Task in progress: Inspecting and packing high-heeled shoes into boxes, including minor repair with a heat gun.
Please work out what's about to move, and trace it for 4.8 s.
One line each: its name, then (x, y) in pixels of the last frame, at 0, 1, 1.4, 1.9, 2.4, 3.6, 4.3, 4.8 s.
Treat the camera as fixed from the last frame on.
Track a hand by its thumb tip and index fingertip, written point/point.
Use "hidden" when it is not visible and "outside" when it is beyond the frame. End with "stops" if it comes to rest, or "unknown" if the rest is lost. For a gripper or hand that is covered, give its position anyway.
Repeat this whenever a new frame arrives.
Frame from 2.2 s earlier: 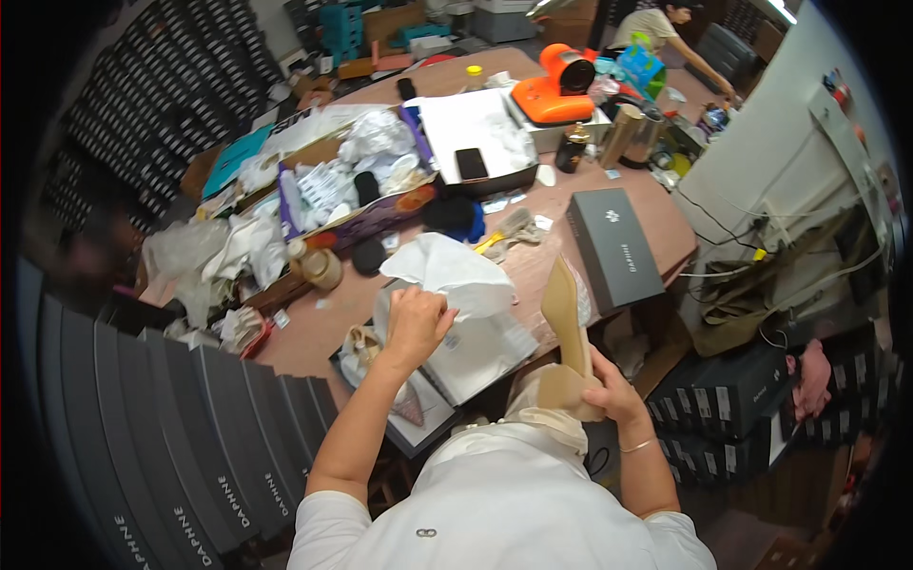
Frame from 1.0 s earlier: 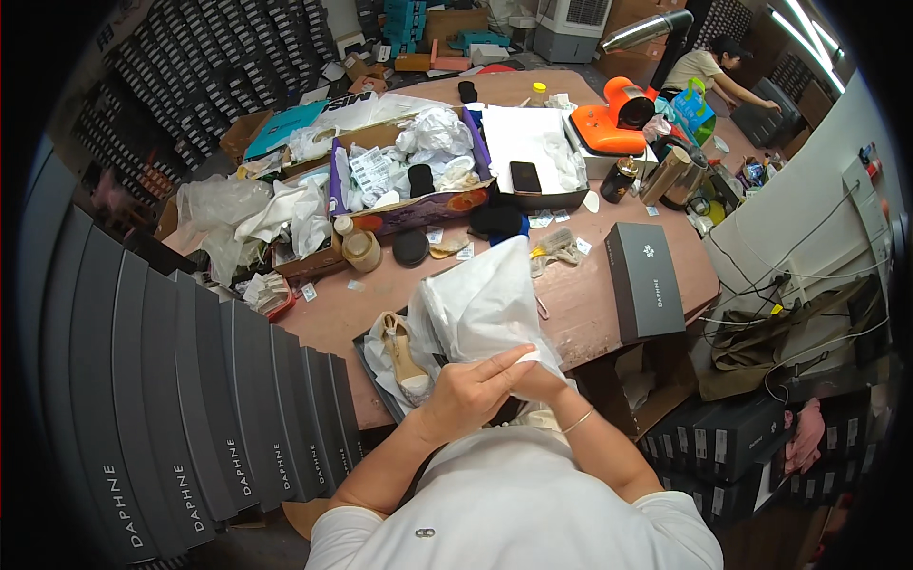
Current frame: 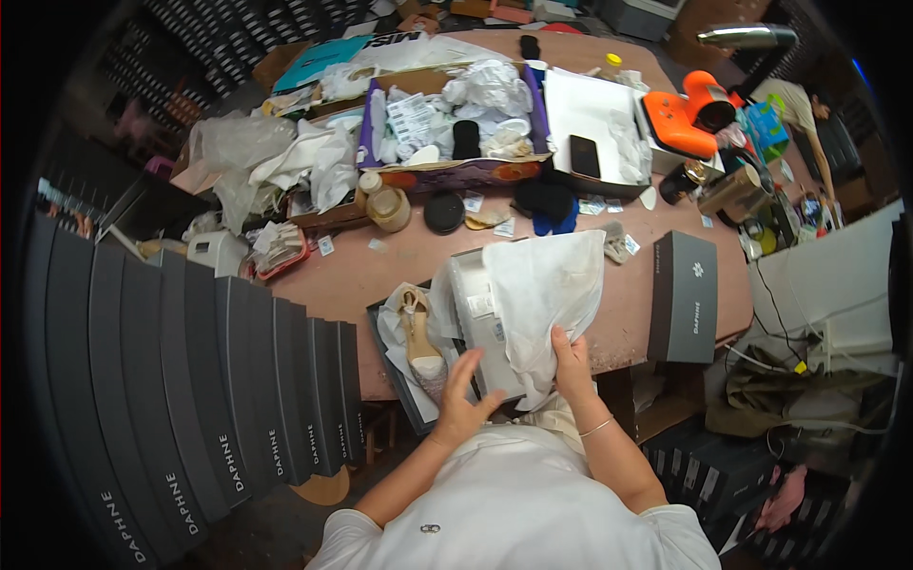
white dust bag: (542, 302) (505, 328) stops
beige high-heeled shoe with glitter toe: (421, 342) (435, 343) (419, 376) (503, 396) (571, 327) (470, 354) hidden hidden
white dust bag: (395, 325) (395, 325) (395, 325) (419, 338) (420, 302) (406, 287) (540, 313) (607, 311)
left hand: (499, 387)/(473, 350) (421, 325)/(425, 326) (423, 362)/(426, 360) (396, 302)/(382, 289) (397, 266)/(398, 264) (385, 356)/(379, 352) (551, 378)/(544, 373) (597, 425)/(595, 413)
right hand: (555, 328)/(544, 316) (496, 351)/(495, 318) (502, 370)/(496, 307) (580, 406)/(549, 361) (640, 365)/(609, 351) (506, 342)/(487, 330) (577, 352)/(569, 335) (590, 350)/(596, 331)

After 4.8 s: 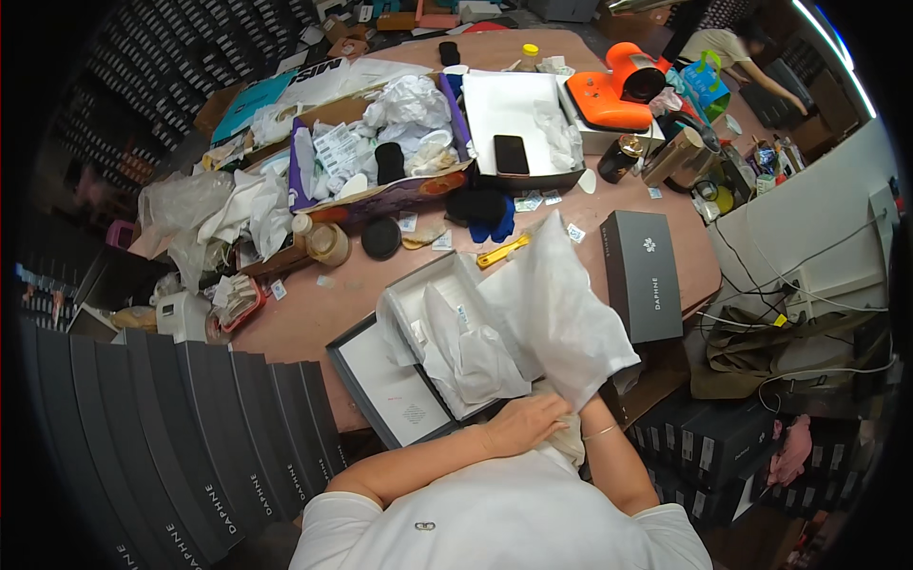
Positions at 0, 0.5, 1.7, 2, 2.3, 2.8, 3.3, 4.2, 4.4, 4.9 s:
white dust bag: (464, 346) (453, 331) hidden hidden hidden hidden hidden hidden hidden hidden
white dust bag: (561, 306) (605, 301) (616, 289) (477, 334) (419, 392) (437, 327) (426, 327) (408, 327) (429, 333) (419, 343)
white ribbed foam sheet: (407, 321) (405, 327) (477, 325) (412, 340) (463, 319) (463, 319) (463, 319) (463, 319) (453, 338) (452, 346)
left hand: (564, 425)/(560, 413) (406, 348)/(406, 348) (466, 377)/(453, 360) (444, 368)/(484, 352) (382, 414)/(362, 352) (472, 325)/(464, 324) (464, 386)/(464, 366) (432, 361)/(432, 352) (456, 320)/(443, 322) (453, 330)/(438, 319)
right hand: (551, 348)/(554, 327) (464, 364)/(473, 351) (635, 273)/(627, 255) (447, 482)/(420, 478) (499, 428)/(472, 389) (480, 380)/(490, 347) (461, 363)/(456, 336) (430, 337)/(414, 312) (497, 329)/(501, 293) (506, 388)/(498, 378)

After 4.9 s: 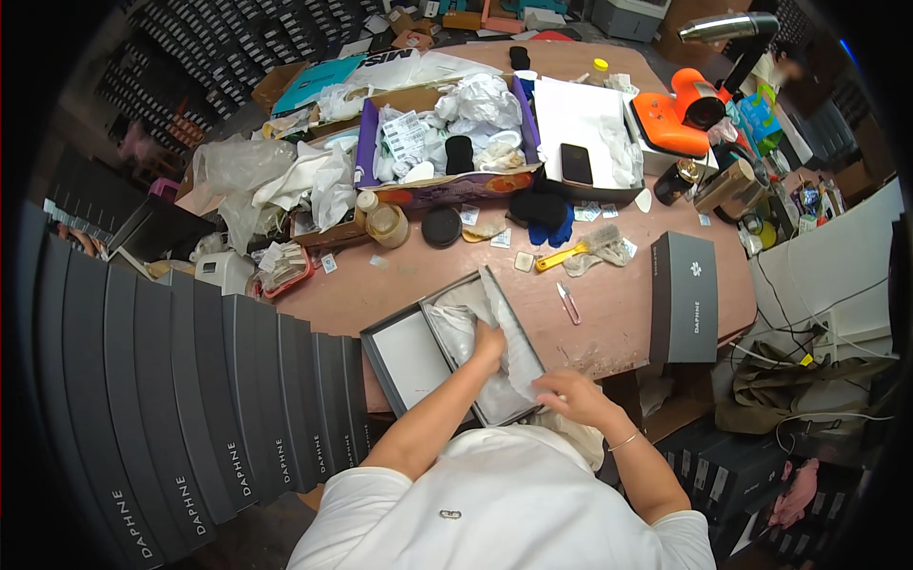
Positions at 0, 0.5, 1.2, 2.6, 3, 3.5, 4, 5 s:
gray shoebox base: (484, 349) (484, 349) (479, 335) (700, 286) stops
gray DAPHNE shoebox lid: (414, 366) (416, 371) (558, 353) (736, 276) stops
white ribbed foam sheet: (514, 335) (482, 338) (472, 326) hidden hidden hidden hidden hidden
gray shoebox base: hidden hidden hidden hidden hidden (117, 517) (440, 366) (524, 348)
left hand: (501, 326)/(487, 314) (469, 386)/(453, 371) (523, 400)/(515, 372) (712, 309)/(697, 297) (538, 355)/(528, 339) (369, 422)/(369, 362) (427, 394)/(434, 385) (530, 417)/(472, 378)
right hand: (549, 388)/(543, 377) (504, 378)/(500, 344) (600, 315)/(588, 324) (748, 279)/(753, 260) unknown

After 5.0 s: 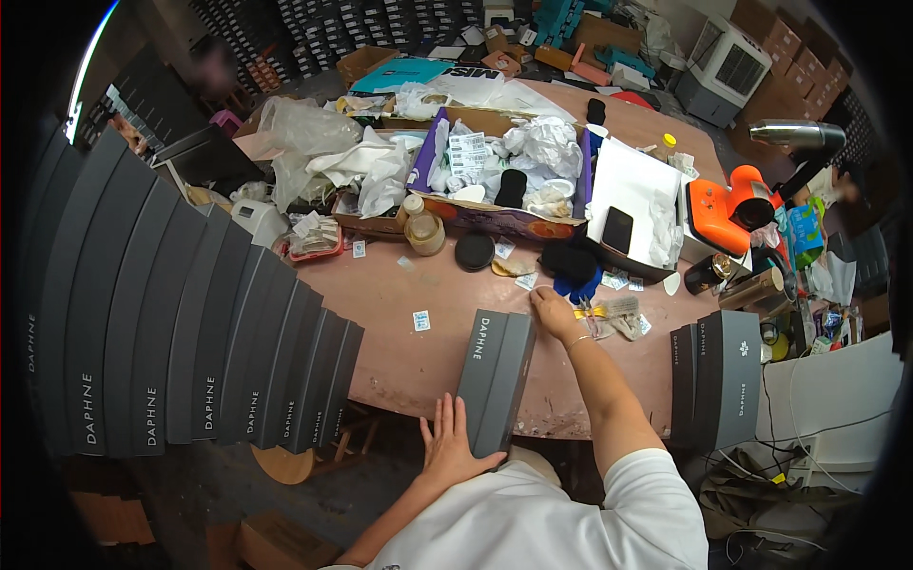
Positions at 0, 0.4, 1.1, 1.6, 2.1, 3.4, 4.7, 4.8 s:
gray shoebox base: (511, 388) (503, 379) (488, 362) stops
gray DAPHNE shoebox lid: (482, 378) (456, 379) (399, 354) (402, 305) stops
white ribbed foam sheet: hidden hidden (417, 347) (425, 352) (429, 353) (441, 367) stops
white dust bag: hidden hidden (471, 373) (482, 369) (479, 383) (363, 335) (368, 345) (368, 345)
beige high-heeled shoe with glitter toe: hidden hidden hidden hidden hidden (492, 363) (461, 431) (463, 441)
left hand: (495, 454)/(453, 400) (431, 413)/(412, 381) (366, 347)/(364, 330) (457, 400)/(446, 367) (432, 398)/(418, 352) (278, 312)/(297, 305) (432, 407)/(430, 370) (438, 424)/(443, 383)
right hand: (537, 306)/(533, 298) (530, 299)/(542, 286) (405, 417)/(412, 401) (467, 417)/(473, 408) (478, 401)/(476, 400) (503, 394)/(534, 360) (469, 441)/(470, 436) (473, 451)/(475, 445)

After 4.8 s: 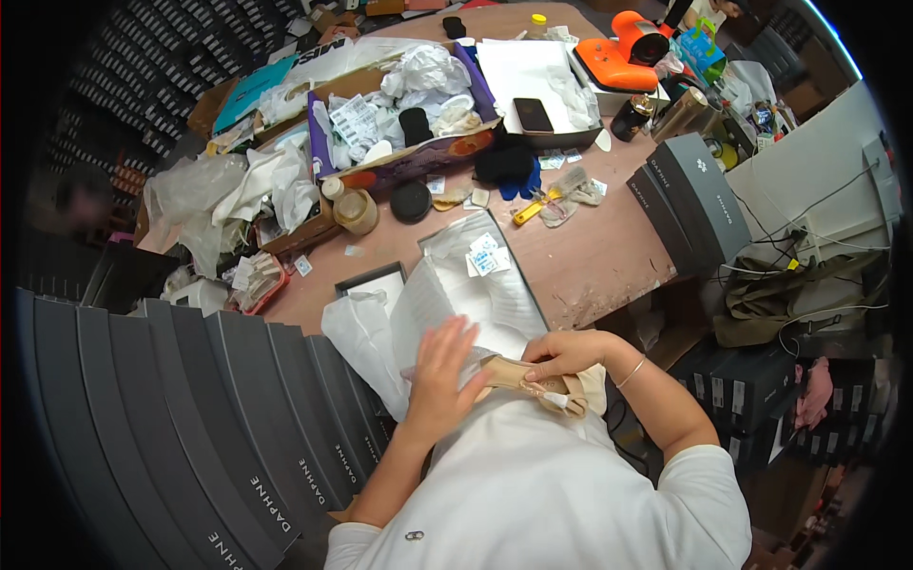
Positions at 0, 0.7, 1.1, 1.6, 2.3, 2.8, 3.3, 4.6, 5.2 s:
beige high-heeled shoe with glitter toe: (511, 376) (520, 406) (522, 409) (526, 402) (535, 401) (532, 404) (534, 405) (476, 314) (525, 329)
left hand: (484, 374)/(464, 333) (521, 401)/(512, 395) (521, 392)/(513, 394) (518, 400)/(512, 391) (536, 397)/(509, 397) (540, 389)/(508, 397) (550, 395)/(513, 400) (404, 311)/(449, 294) (525, 324)/(514, 311)
right hand: (527, 379)/(523, 374) (529, 407)/(542, 396) (526, 399)/(541, 395) (542, 377)/(537, 380) (551, 376)/(537, 384) (550, 372)/(538, 384) (551, 375)/(539, 383) (520, 345)/(499, 336) (500, 307)/(499, 291)

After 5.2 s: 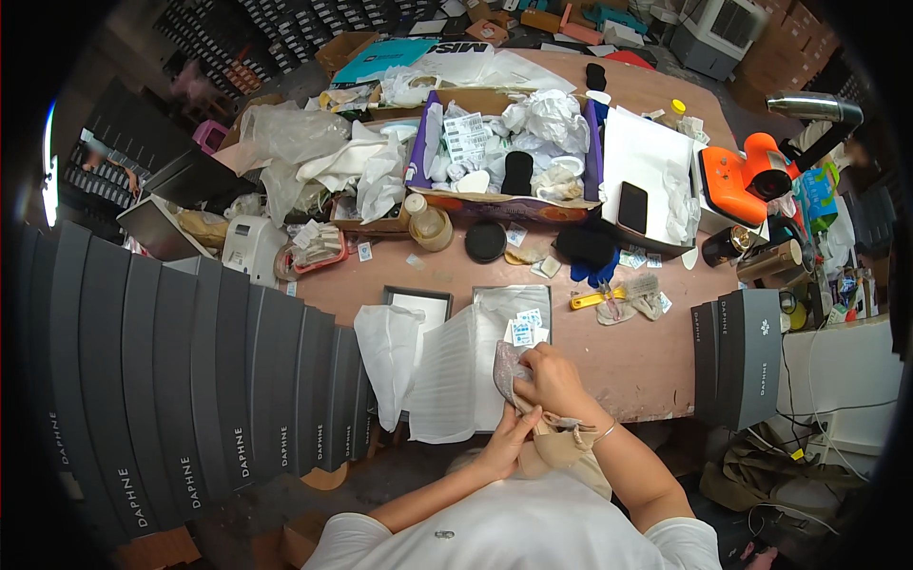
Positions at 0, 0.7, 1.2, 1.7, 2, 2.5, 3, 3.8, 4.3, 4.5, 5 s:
beige high-heeled shoe with glitter toe: (531, 406) (478, 419) (492, 434) (486, 429) (485, 439) (443, 469) (454, 455) (468, 449) (460, 453) (460, 449) (475, 466)
white toe-shaped insert: hidden hidden hidden hidden hidden (497, 332) (497, 332) (455, 428) (451, 429) (451, 427) (470, 433)
white foam toe pad: hidden hidden hidden hidden hidden (500, 386) (500, 386) (500, 386) (500, 386) (506, 379) (470, 392)
left hand: (532, 404)/(531, 384) (479, 427)/(480, 403) (498, 447)/(499, 414) (499, 441)/(489, 403) (475, 454)/(477, 412) (414, 399)/(433, 387) (419, 406)/(447, 389) (430, 415)/(480, 413) (459, 449)/(468, 426) (465, 445)/(472, 425) (478, 444)/(462, 405)
right hand: (520, 378)/(526, 363) (502, 380)/(503, 369) (486, 423)/(484, 419) (476, 426)/(479, 402) (458, 401)/(466, 385) (423, 490)/(431, 440) (481, 417)/(487, 406) (447, 461)/(447, 445) (482, 403)/(489, 390) (505, 375)/(504, 362) (471, 391)/(453, 375)

